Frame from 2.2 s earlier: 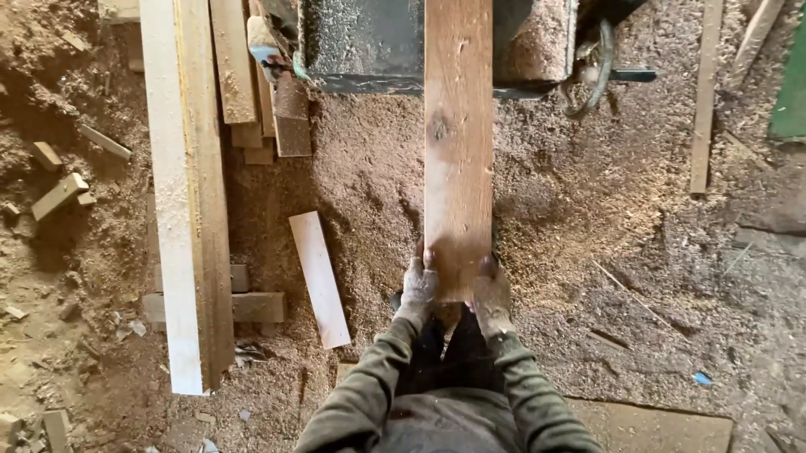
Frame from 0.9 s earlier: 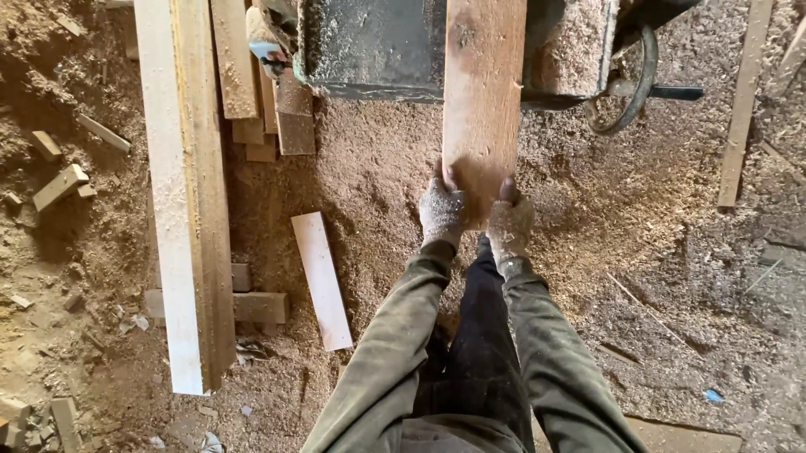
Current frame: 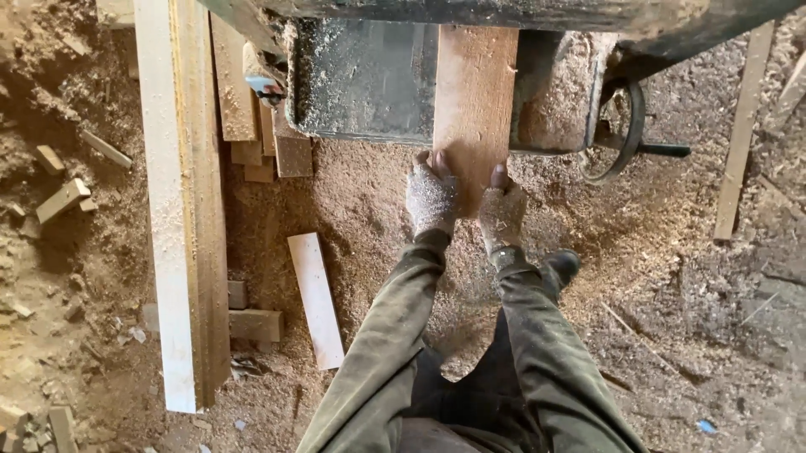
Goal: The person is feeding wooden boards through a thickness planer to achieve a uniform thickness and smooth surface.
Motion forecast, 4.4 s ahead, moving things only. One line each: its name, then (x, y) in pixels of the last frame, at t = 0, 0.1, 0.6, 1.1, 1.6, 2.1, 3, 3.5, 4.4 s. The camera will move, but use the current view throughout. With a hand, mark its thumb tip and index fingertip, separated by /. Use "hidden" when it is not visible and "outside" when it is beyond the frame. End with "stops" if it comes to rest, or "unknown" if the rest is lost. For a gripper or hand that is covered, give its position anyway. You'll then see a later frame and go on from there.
wooden board with a dark knot: (475, 101) (472, 104) (446, 106) (420, 93) (420, 93) (420, 93) (420, 93) (420, 93) outside
left hand: (467, 154)/(451, 149) (468, 150)/(449, 146) (408, 143)/(399, 155) (664, 257)/(670, 283) outside outside outside outside outside
right hand: (498, 169)/(484, 187) (499, 161)/(485, 181) (585, 273)/(577, 294) (750, 260)/(732, 258) outside outside outside outside outside

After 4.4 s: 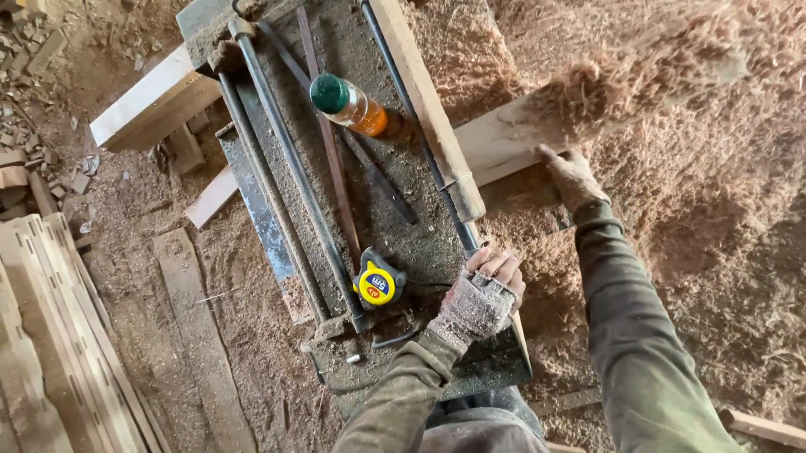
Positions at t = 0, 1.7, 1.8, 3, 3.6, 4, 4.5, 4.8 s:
wooden board with a dark knot: (567, 111) outside (425, 421) (275, 255) (273, 171) (272, 156) (261, 159) (250, 182)
left hand: (525, 292)/(522, 275) (283, 449)/outside outside (131, 271)/(143, 284) (146, 268)/(162, 289) (132, 265)/(136, 277) stops
right hand: (538, 138)/(548, 147) outside outside (106, 331)/(135, 314) (175, 165)/(195, 153) (172, 154)/(194, 145) (153, 152)/(172, 140) (126, 176)/(146, 164)

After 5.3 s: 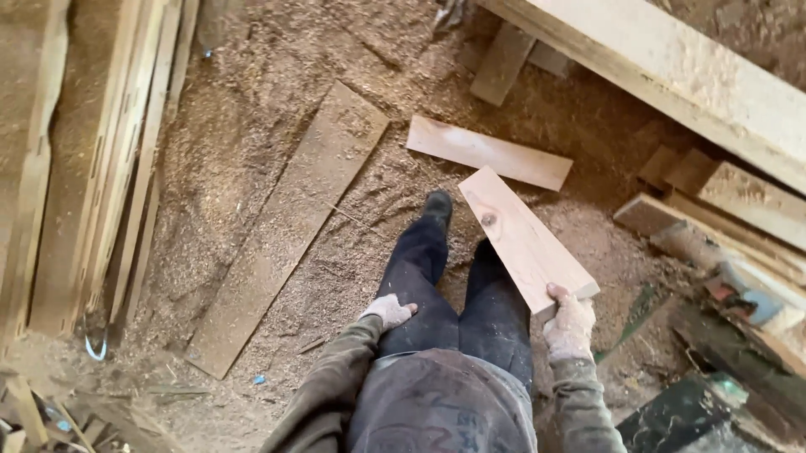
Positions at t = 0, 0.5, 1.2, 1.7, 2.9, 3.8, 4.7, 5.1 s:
wooden board with a dark knot: (525, 239) (486, 156) (397, 21) stops
orange-brown board with a rough edge: (699, 247) (699, 247) (699, 247) (699, 247) (687, 230) (668, 218) (478, 291) (502, 373)
left hand: (417, 305)/(396, 303) (406, 313)/(392, 314) (405, 316)/(388, 314) (439, 257)/(422, 242) (654, 234)/(660, 212) (619, 217)/(598, 213) (529, 286)/(544, 333) (544, 381)/(537, 420)
right hand: (547, 278)/(569, 283) (491, 189)/(499, 198) (396, 220)/(411, 214) (512, 303)/(532, 300) (585, 281)/(597, 302) (602, 248)/(577, 228) (454, 452)/(486, 450) outside/(462, 443)

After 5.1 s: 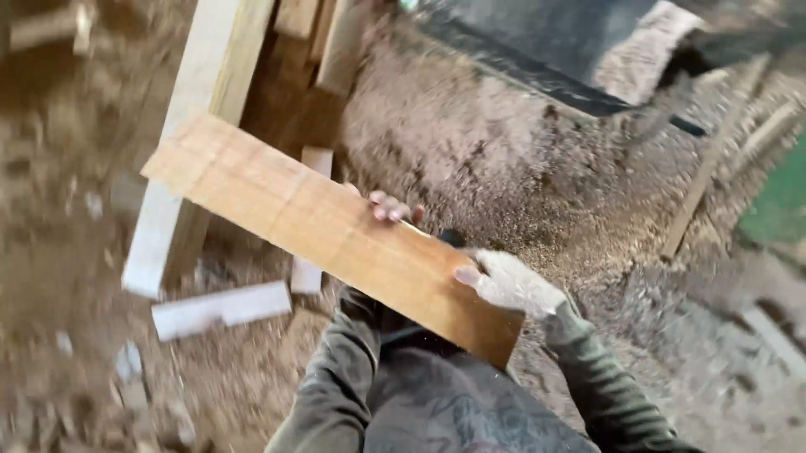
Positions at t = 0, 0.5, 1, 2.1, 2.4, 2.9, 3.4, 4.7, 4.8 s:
orange-brown board with a rough edge: (338, 237) (506, 142) (524, 88) (531, 51) (538, 45) (558, 15) outside stops
left hand: (355, 187)/(372, 198) (448, 243)/(445, 262) (452, 178)/(443, 186) (474, 127)/(466, 132) (481, 113)/(469, 121) (503, 68)/(491, 84) (457, 146)/(459, 166) (585, 176)/(579, 187) (667, 79)/(640, 88)
right hand: (458, 264)/(455, 248) (499, 242)/(489, 258) (502, 198)/(480, 205) (505, 163)/(492, 180) (515, 148)/(499, 163) (529, 121)/(509, 133) (557, 105)/(546, 128) (739, 178)/(729, 184) (734, 179)/(732, 177)

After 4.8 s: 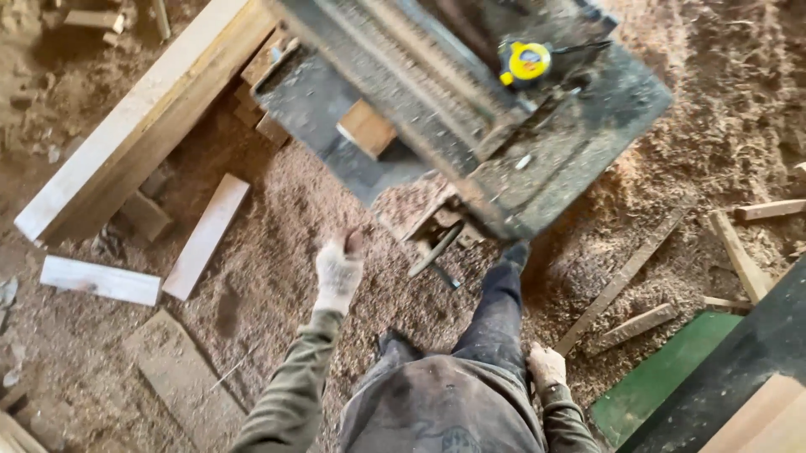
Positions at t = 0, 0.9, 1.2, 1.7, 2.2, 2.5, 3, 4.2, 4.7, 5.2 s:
orange-brown board with a rough edge: (366, 128) (366, 128) (366, 128) outside outside outside outside (337, 365) (239, 407) hidden
left hand: (360, 236)/(360, 235) outside/(571, 8) outside outside outside outside outside (224, 398)/(275, 353) (238, 412)/(242, 409) (178, 426)/(203, 436)
right hand: (528, 354)/(531, 352) (610, 5)/(603, 14) outside outside outside outside outside (579, 394)/(507, 350) (322, 390)/(318, 379) unknown

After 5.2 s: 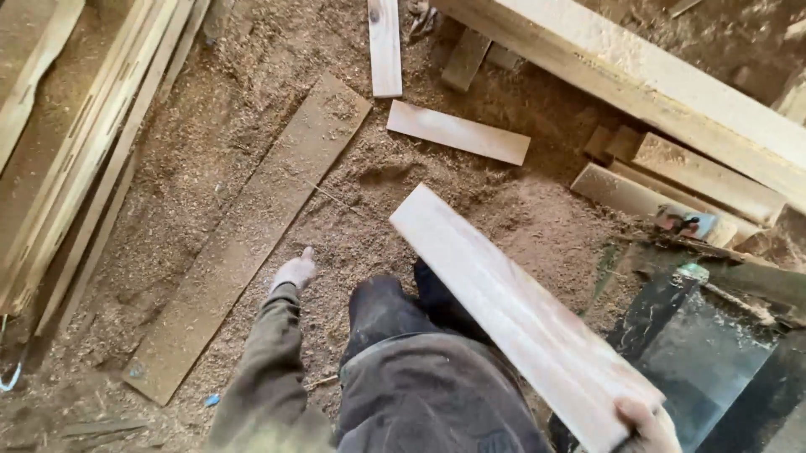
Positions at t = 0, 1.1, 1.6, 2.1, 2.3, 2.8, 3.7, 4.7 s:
orange-brown board with a rough edge: hidden (400, 60) (395, 42) (388, 31) stops
pale wooden board: (642, 201) (642, 201) (642, 201) (642, 201) (642, 201) (642, 201) (610, 196) (549, 140)
left hand: (315, 252)/(303, 264) (348, 161)/(316, 154) (335, 160)/(306, 157) (331, 155)/(303, 152) (338, 150)/(312, 149) (383, 142)/(379, 134) (572, 187)/(578, 169) (473, 169)/(453, 166)

